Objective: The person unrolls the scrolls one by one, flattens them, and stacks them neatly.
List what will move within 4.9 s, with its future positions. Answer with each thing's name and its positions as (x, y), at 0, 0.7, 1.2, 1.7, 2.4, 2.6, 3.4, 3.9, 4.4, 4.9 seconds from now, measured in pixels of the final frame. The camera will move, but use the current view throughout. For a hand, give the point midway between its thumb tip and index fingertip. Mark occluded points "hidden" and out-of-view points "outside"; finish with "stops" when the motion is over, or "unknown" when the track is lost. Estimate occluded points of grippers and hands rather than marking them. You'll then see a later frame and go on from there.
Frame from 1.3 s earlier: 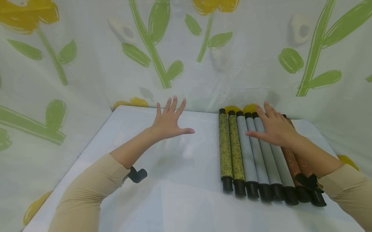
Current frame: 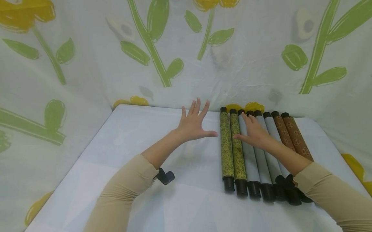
green patterned scroll: (232, 149) (232, 149) (232, 149) (231, 149) (231, 149) (228, 149) (221, 150) (213, 149) (204, 149) (194, 150)
left hand: (212, 117) (225, 130) (233, 134) (232, 143) (231, 143) (228, 142) (222, 143) (214, 142) (205, 142) (195, 143)
right hand: (238, 125) (236, 131) (235, 132) (233, 131) (229, 134) (227, 135) (221, 135) (213, 134) (205, 134) (194, 135)

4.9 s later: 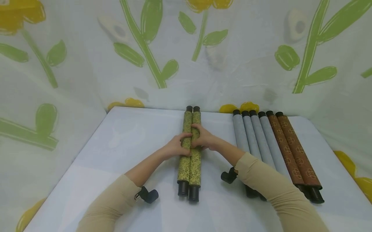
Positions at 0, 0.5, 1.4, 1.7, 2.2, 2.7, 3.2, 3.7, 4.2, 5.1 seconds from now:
green patterned scroll: (191, 151) (180, 149) (166, 147) stops
left hand: (191, 144) (180, 143) (169, 141) (167, 140) (165, 143) (163, 144) (160, 141) (161, 143) (157, 142) (153, 141)
right hand: (190, 136) (180, 135) (167, 133) (166, 133) (170, 136) (170, 139) (174, 137) (176, 138) (180, 137) (182, 137)

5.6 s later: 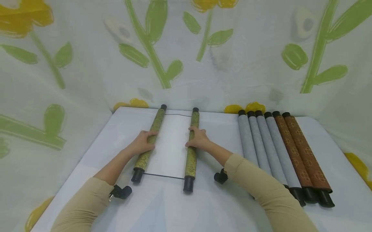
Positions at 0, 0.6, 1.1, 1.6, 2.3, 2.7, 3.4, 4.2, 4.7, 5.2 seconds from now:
left hand: (154, 140) (152, 141) (150, 141) (145, 139) (142, 139) (140, 138) (139, 140) (135, 138) (136, 139) (131, 138)
right hand: (186, 137) (188, 138) (191, 137) (195, 137) (194, 138) (198, 136) (198, 138) (206, 137) (205, 139) (210, 139)

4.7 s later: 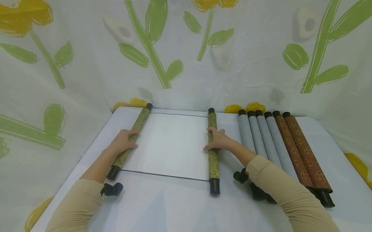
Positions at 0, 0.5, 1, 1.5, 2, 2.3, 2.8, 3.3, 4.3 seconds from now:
left hand: (136, 139) (131, 138) (131, 138) (126, 137) (122, 137) (122, 138) (120, 137) (118, 138) (111, 136)
right hand: (205, 139) (210, 139) (211, 141) (210, 142) (214, 142) (215, 143) (218, 142) stops

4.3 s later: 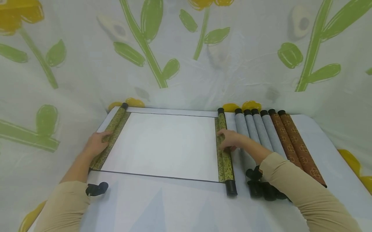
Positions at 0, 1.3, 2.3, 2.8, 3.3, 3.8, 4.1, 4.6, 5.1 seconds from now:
left hand: (107, 137) (105, 137) (129, 124) (149, 127) (175, 122) (206, 122) (225, 129) (248, 142) (254, 147)
right hand: (218, 142) (219, 136) (231, 125) (240, 125) (249, 128) (256, 129) (257, 132) (255, 137) (252, 140)

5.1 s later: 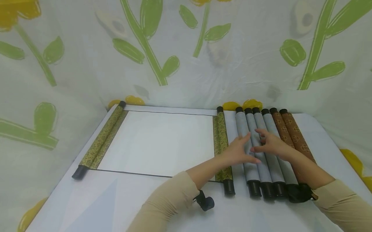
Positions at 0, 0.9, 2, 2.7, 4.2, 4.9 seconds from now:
light gray scroll: (252, 150) (252, 151) (250, 147) (246, 144) (225, 143) (220, 143)
left hand: (255, 146) (255, 147) (253, 144) (250, 137) (224, 134) (212, 133)
right hand: (252, 139) (250, 140) (249, 134) (245, 128) (226, 126) (225, 127)

